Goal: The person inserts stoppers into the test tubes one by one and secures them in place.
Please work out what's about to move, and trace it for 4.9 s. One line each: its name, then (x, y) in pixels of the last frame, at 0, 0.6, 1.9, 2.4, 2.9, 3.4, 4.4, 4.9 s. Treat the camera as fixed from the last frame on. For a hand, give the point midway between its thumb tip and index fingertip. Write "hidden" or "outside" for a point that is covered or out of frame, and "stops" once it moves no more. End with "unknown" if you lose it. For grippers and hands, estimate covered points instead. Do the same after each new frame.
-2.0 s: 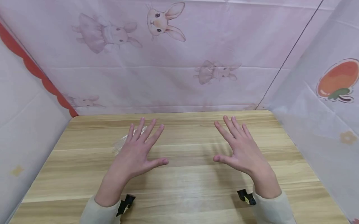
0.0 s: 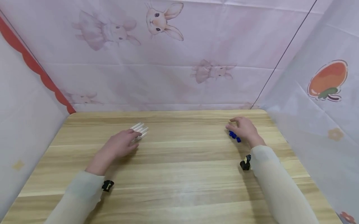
clear test tube: hidden (139, 143) (169, 145) (180, 150) (182, 153) (183, 154) (184, 155) (184, 159)
blue stopper: (227, 127) (227, 127) (213, 120) (202, 125) (194, 129) (191, 130) (191, 131) (190, 134)
left hand: (138, 139) (140, 142) (172, 139) (183, 143) (186, 146) (186, 146) (189, 148) (189, 149)
right hand: (226, 123) (224, 127) (210, 117) (200, 123) (192, 128) (190, 129) (189, 129) (188, 132)

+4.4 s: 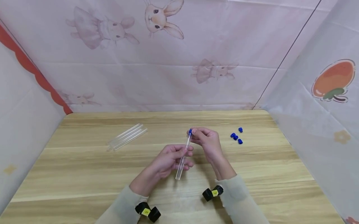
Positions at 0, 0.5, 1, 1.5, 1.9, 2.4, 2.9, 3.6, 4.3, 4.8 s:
clear test tube: (183, 157) (183, 160) (188, 154) (187, 154) (191, 152) (189, 155) (187, 155) (181, 154) (179, 154) (178, 155)
blue stopper: (190, 132) (190, 135) (194, 130) (193, 131) (196, 128) (193, 131) (192, 132) (186, 132) (178, 132) (178, 135)
left hand: (188, 149) (188, 150) (192, 152) (190, 149) (192, 151) (191, 151) (190, 154) (182, 148) (175, 146) (174, 147)
right hand: (189, 130) (187, 133) (192, 128) (191, 128) (193, 126) (190, 128) (189, 130) (188, 131) (180, 143) (179, 145)

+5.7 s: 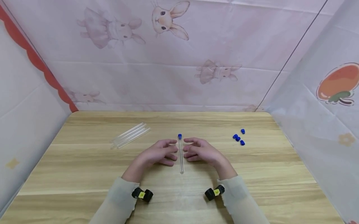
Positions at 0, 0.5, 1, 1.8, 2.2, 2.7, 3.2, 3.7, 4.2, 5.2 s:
clear test tube: (135, 139) (135, 139) (135, 139) (135, 139) (135, 139) (136, 137) (137, 138) (140, 138) (153, 140) (178, 148)
blue stopper: (243, 131) (243, 131) (243, 131) (243, 131) (244, 129) (244, 130) (243, 129) (245, 123) (231, 118) (211, 119)
left hand: (174, 144) (153, 129) (134, 128) (136, 134) (136, 134) (136, 135) (137, 136) (140, 135) (155, 135) (182, 142)
right hand: (183, 144) (208, 131) (240, 120) (239, 129) (239, 129) (239, 130) (239, 130) (240, 124) (226, 119) (208, 119)

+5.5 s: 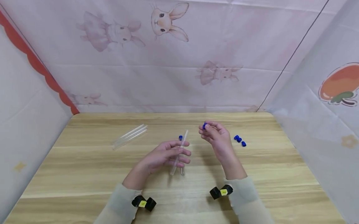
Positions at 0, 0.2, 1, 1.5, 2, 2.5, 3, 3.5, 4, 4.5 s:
clear test tube: (179, 152) (180, 154) (184, 156) (184, 156) (186, 155) (184, 157) (183, 158) (180, 160) (178, 163) (184, 155)
blue stopper: (205, 126) (200, 128) (193, 131) (193, 131) (194, 131) (192, 133) (191, 134) (189, 137) (188, 139) (193, 132)
left hand: (184, 147) (185, 148) (189, 151) stops
right hand: (202, 124) (198, 126) (191, 130) (190, 131) (192, 130) (191, 132) (189, 134) (189, 138) (187, 139) (191, 131)

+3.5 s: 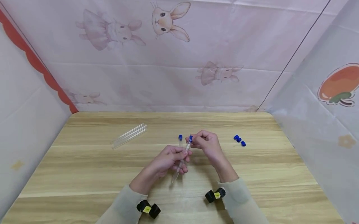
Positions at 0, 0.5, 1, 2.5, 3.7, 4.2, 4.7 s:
clear test tube: (181, 162) (179, 165) (186, 156) (188, 154) (194, 151) (194, 154) (193, 155)
blue stopper: (191, 138) (189, 140) (194, 133) (193, 131) (190, 131) (189, 135) (188, 136)
left hand: (188, 154) (187, 152) (190, 152) (187, 151) (187, 147) (188, 149) (188, 150)
right hand: (190, 139) (189, 140) (192, 132) (194, 132) (192, 141) (191, 144) (191, 145)

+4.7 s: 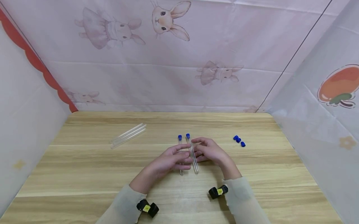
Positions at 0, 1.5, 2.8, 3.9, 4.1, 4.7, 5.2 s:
clear test tube: (131, 137) (131, 137) (131, 137) (133, 141) (135, 142) (157, 142) (177, 147)
blue stopper: (243, 144) hidden (243, 142) (245, 143) (246, 140) (234, 128) (210, 126)
left hand: (187, 149) (151, 131) (131, 136) (133, 140) (134, 140) (159, 136) (177, 142)
right hand: (190, 145) (215, 130) (239, 143) (241, 143) (242, 140) (230, 127) (208, 124)

